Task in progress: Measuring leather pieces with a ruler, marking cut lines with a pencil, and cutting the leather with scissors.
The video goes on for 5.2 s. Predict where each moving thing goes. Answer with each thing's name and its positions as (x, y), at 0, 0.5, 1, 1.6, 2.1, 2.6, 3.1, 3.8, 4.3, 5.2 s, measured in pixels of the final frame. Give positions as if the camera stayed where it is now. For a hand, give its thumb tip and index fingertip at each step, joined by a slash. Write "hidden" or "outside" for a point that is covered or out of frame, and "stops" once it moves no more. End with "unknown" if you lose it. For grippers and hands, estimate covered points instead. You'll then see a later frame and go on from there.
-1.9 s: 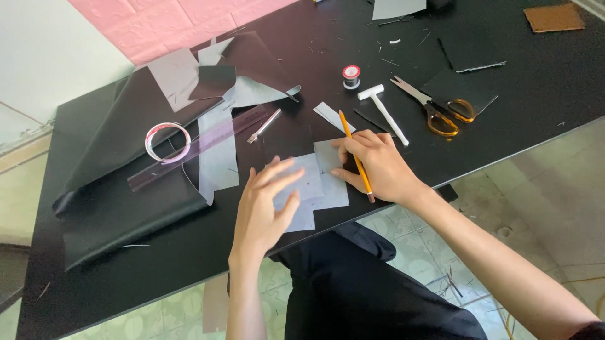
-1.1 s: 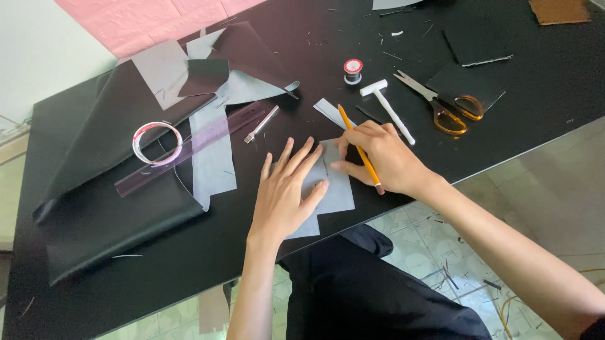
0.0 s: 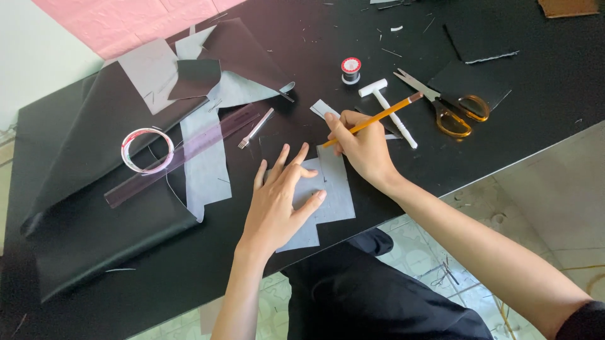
orange pencil: (371, 120) (366, 125) (363, 128) (365, 127) (363, 130) (362, 128) (348, 128) (335, 90) (386, 146) (417, 107)
orange-handled scissors: (441, 100) (441, 100) (441, 100) (441, 100) (441, 100) (441, 100) (441, 100) (441, 100) (441, 100) (448, 119)
large grey leather piece with thin tail: (335, 194) (335, 194) (334, 195) (334, 195) (335, 195) (334, 195) (335, 197) (334, 195) (317, 195) (317, 203)
grey and black leather template piece: (308, 180) (309, 181) (308, 182) (308, 183) (308, 184) (308, 184) (307, 185) (306, 185) (279, 180) (257, 184)
left hand: (324, 193)/(317, 176) (324, 194)/(317, 176) (323, 193)/(317, 177) (323, 193)/(316, 177) (324, 193)/(315, 176) (324, 193)/(316, 178) (324, 193)/(316, 177) (325, 193)/(316, 179) (290, 194)/(294, 178) (354, 241)/(362, 235)
right hand: (327, 114)/(331, 138) (320, 119)/(326, 140) (318, 122)/(324, 141) (321, 125)/(328, 149) (320, 120)/(324, 143) (318, 128)/(328, 153) (306, 137)/(325, 163) (303, 97)/(317, 126) (356, 130)/(351, 120) (435, 91)/(395, 81)

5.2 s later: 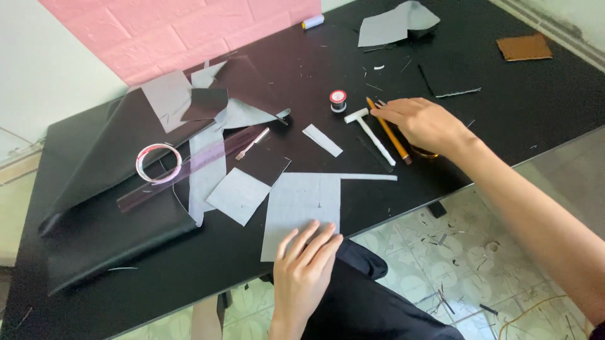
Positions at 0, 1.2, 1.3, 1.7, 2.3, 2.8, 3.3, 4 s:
orange-handled scissors: (421, 144) (447, 115) (458, 118) (469, 172) (387, 154) (324, 153) (365, 97) (358, 112)
large grey leather piece with thin tail: (302, 210) (321, 196) (315, 197) (321, 197) (336, 203) (334, 215) (296, 123) (284, 123)
left hand: (333, 245)/(340, 238) (338, 256)/(341, 245) (344, 269)/(337, 240) (320, 202)/(296, 184) (325, 218)/(310, 168) (307, 192)/(302, 146) (268, 147)/(214, 124) (263, 125)/(267, 123)
right hand: (408, 119)/(374, 110) (448, 136)/(462, 133) (459, 149)/(466, 142) (448, 202)/(443, 204) (370, 178)/(375, 165) (336, 177)/(329, 164) (329, 123)/(338, 115) (345, 118)/(338, 137)

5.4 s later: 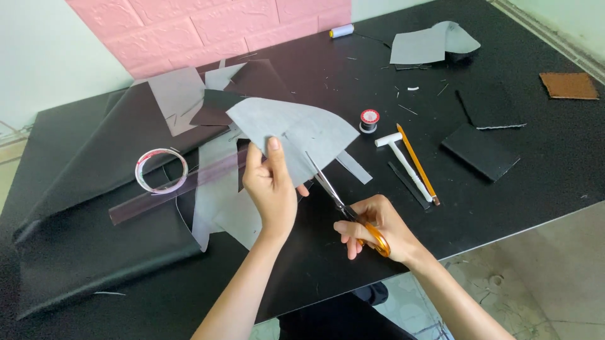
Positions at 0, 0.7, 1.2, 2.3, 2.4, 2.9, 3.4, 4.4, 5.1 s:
orange-handled scissors: (344, 209) (347, 204) (346, 204) (342, 200) stops
large grey leather piece with thin tail: (295, 135) (309, 140) (309, 141) (306, 138) (306, 138) (302, 139) (300, 138) (304, 139) (314, 143)
left hand: (272, 144)/(280, 135) (286, 147)/(293, 140) (286, 147)/(295, 140) (286, 145)/(293, 139) (285, 144)/(292, 139) (286, 145)/(292, 138) (287, 145)/(291, 139) (289, 148)/(295, 140) (298, 150)/(305, 148)
right hand: (333, 226)/(342, 242) (336, 220)/(342, 238) (335, 220)/(341, 239) (335, 213)/(346, 237) (334, 211)/(346, 236) (332, 212)/(344, 237) (330, 212)/(343, 237) (332, 211)/(347, 238) (335, 209)/(349, 235)

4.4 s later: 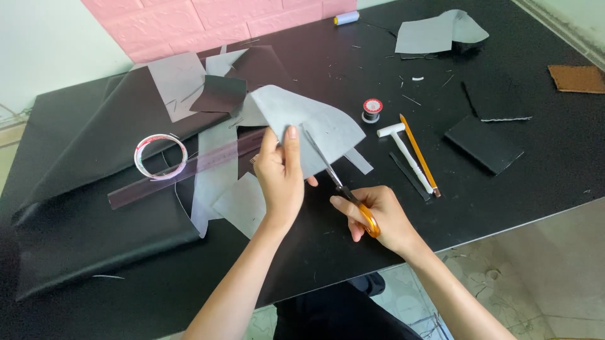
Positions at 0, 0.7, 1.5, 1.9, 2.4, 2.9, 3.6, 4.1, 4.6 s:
orange-handled scissors: (342, 190) (342, 186) (343, 183) (346, 179) stops
large grey leather piece with thin tail: (307, 126) (317, 130) (317, 128) (330, 132) (330, 130) (326, 129) (324, 129) stops
left hand: (292, 134)/(298, 127) (301, 137)/(307, 135) (302, 138)/(307, 133) (314, 137)/(317, 126) (314, 135)/(318, 124) stops
right hand: (333, 200)/(348, 227) (337, 198)/(350, 224) (337, 196)/(349, 221) (339, 191)/(352, 220) stops

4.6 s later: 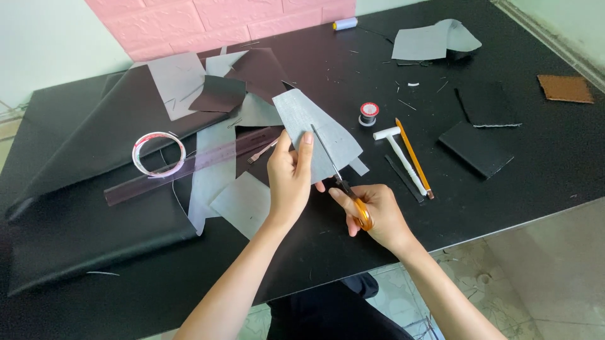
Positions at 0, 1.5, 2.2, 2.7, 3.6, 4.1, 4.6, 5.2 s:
orange-handled scissors: (340, 180) (430, 131) (459, 138) (452, 136) (374, 288) (372, 307) (375, 295) (380, 300)
large grey leather piece with thin tail: (317, 133) (343, 196) (361, 161) (360, 157) (344, 192) (334, 202) (347, 221) (349, 224)
left hand: (310, 137)/(312, 125) (340, 170)/(340, 173) (340, 156)/(324, 133) (343, 156)/(333, 152) (324, 186)/(311, 181) (313, 206)/(302, 202) (328, 226)/(323, 228) (333, 228)/(327, 230)
right hand: (333, 193)/(346, 220) (357, 162)/(380, 153) (393, 132)/(415, 137) (391, 134)/(409, 137) (372, 302)/(374, 336) (366, 321)/outside (371, 309)/outside (379, 316)/outside

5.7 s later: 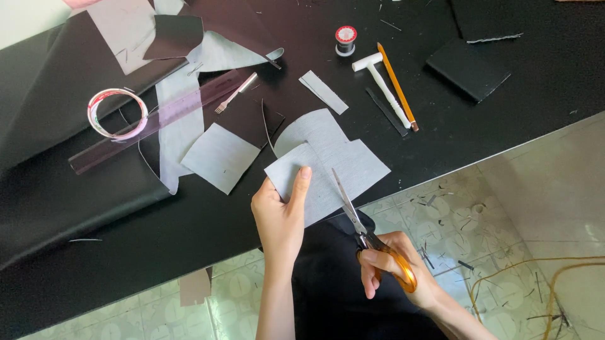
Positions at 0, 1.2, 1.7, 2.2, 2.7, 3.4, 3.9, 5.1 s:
orange-handled scissors: (364, 235) (365, 229) (364, 228) (364, 228) (364, 226) (358, 221) stops
large grey leather piece with thin tail: (325, 164) (326, 162) (326, 161) (326, 161) (326, 161) (329, 165) (328, 165) (338, 175)
left hand: (308, 172)/(306, 177) (310, 170)/(309, 178) (310, 169)/(308, 172) (310, 169)/(309, 173) (310, 169)/(308, 172) (314, 172)/(310, 168) (314, 172)/(310, 173) (322, 181)/(312, 212)
right hand: (362, 253)/(373, 293) (361, 244)/(376, 285) (360, 245)/(379, 282) (359, 244)/(380, 279) (361, 243)/(380, 280) (353, 237)/(373, 276) stops

